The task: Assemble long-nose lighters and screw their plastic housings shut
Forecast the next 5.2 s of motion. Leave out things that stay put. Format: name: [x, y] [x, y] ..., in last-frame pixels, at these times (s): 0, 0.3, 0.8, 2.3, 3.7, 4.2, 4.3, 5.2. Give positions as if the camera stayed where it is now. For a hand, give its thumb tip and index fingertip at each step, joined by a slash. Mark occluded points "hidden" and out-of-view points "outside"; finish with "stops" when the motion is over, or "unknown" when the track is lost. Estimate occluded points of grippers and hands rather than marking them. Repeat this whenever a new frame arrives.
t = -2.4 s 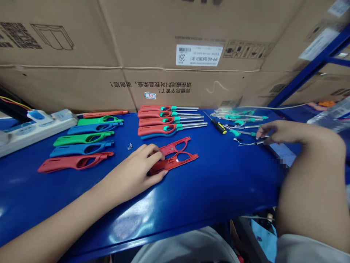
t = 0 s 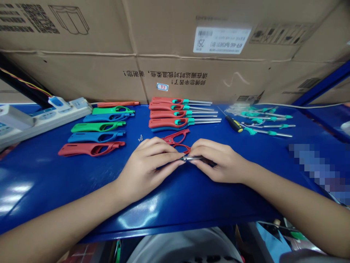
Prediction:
red lighter housing half: [174, 155] [174, 154] [170, 155] [172, 158] [171, 163] [175, 166] stops
metal nozzle tube with teal collar and wires: [199, 157] [195, 160] [201, 144] [208, 144] [210, 152] [213, 155] [212, 155] [212, 160]
left hand: [181, 163]/[186, 159] [183, 165]/[187, 163] [175, 161]/[178, 144] [174, 155]/[180, 139] [170, 158]/[174, 160] [169, 159]/[174, 158] [169, 160]/[174, 158] [171, 161]/[175, 161]
right hand: [195, 163]/[188, 162] [195, 164]/[188, 164] [207, 145]/[191, 141] [205, 148]/[200, 143] [203, 153]/[200, 154] [206, 157]/[203, 159] [206, 158]/[203, 160] [206, 164]/[206, 168]

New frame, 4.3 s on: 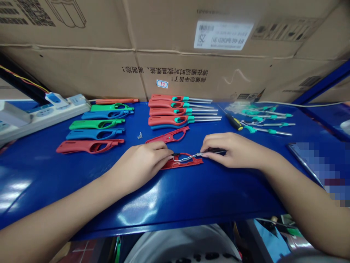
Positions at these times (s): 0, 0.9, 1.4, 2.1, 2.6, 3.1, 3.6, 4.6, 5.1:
right hand: [206, 156]/[203, 158] [206, 162]/[206, 166] [205, 162]/[206, 166] [202, 163]/[198, 161] [189, 167]/[186, 163] [189, 167]/[189, 164] [189, 166]/[187, 164] [191, 167]/[186, 164] [188, 167]/[189, 165]

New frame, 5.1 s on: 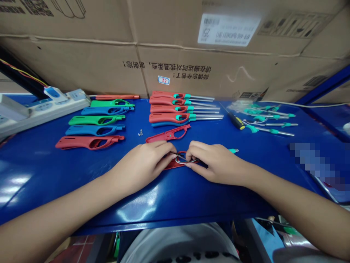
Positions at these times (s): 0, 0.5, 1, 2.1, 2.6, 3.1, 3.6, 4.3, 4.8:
metal nozzle tube with teal collar and wires: [215, 155] [215, 155] [215, 154] [218, 155] [219, 155] [219, 154] [219, 154] [222, 155] [223, 155]
left hand: [174, 156]/[176, 157] [173, 159]/[175, 162] [168, 164]/[170, 163] [176, 159]/[175, 160] [175, 161]/[172, 163] [176, 162]/[174, 163] [182, 169]/[176, 164] [181, 171]/[183, 157] [184, 170]/[185, 159]
right hand: [189, 166]/[190, 164] [193, 166]/[193, 166] [194, 166]/[194, 166] [196, 164]/[197, 165] [197, 164]/[197, 165] [196, 164]/[198, 165] [193, 161]/[196, 164] [194, 157]/[191, 159] [200, 158]/[194, 159]

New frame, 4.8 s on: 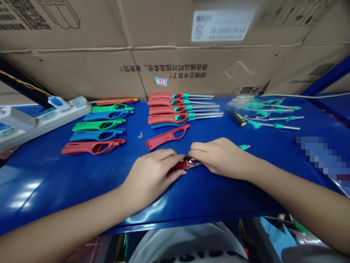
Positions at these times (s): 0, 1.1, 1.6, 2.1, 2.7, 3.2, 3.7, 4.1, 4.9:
left hand: [184, 171]/[186, 159] [182, 169]/[187, 161] [182, 169]/[189, 159] [184, 169]/[188, 160] [180, 168]/[187, 159] [179, 167]/[191, 163] [177, 167]/[191, 163] [175, 168]/[189, 164] [174, 169]/[190, 164]
right hand: [201, 157]/[194, 159] [194, 158]/[197, 160] [194, 157]/[197, 159] [193, 158]/[198, 161] [197, 157]/[200, 160] [201, 160]/[195, 162] [200, 162]/[196, 163] [200, 160]/[198, 163] [197, 159]/[198, 161]

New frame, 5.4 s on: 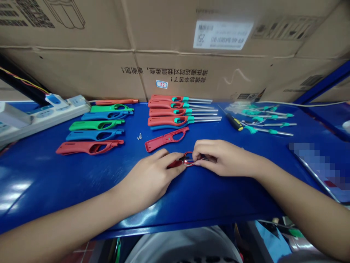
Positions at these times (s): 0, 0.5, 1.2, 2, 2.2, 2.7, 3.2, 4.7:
teal plastic trigger: [251, 129] [251, 130] [251, 131] [251, 128] [226, 134] [207, 142] [204, 142] [186, 158]
left hand: [174, 171]/[189, 166] [174, 169]/[188, 162] [180, 174]/[186, 171] [179, 169]/[182, 171] [178, 169]/[185, 165] [180, 166]/[184, 162] [181, 169]/[182, 161] [182, 167]/[184, 159]
right hand: [197, 164]/[196, 164] [229, 124]/[220, 119] [252, 129]/[248, 127] [252, 128]/[250, 124] [224, 130]/[228, 129] [201, 139]/[211, 137] [204, 147]/[209, 146] [194, 158]/[193, 160]

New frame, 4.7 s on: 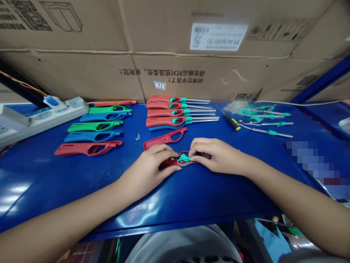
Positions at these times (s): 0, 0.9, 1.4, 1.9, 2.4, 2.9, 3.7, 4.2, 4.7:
left hand: [180, 167]/[182, 159] [180, 167]/[180, 161] [180, 168]/[179, 160] [179, 168]/[188, 155] [179, 170]/[189, 160] [177, 168]/[187, 159] [175, 170]/[178, 162] [172, 166]/[175, 159] [171, 166]/[173, 160]
right hand: [192, 158]/[190, 161] [192, 163]/[191, 164] [196, 163]/[191, 165] [190, 162]/[188, 161] [197, 160]/[201, 159] [230, 113]/[224, 109] [245, 113]/[241, 108] [237, 114]/[236, 112] [239, 113]/[239, 113]

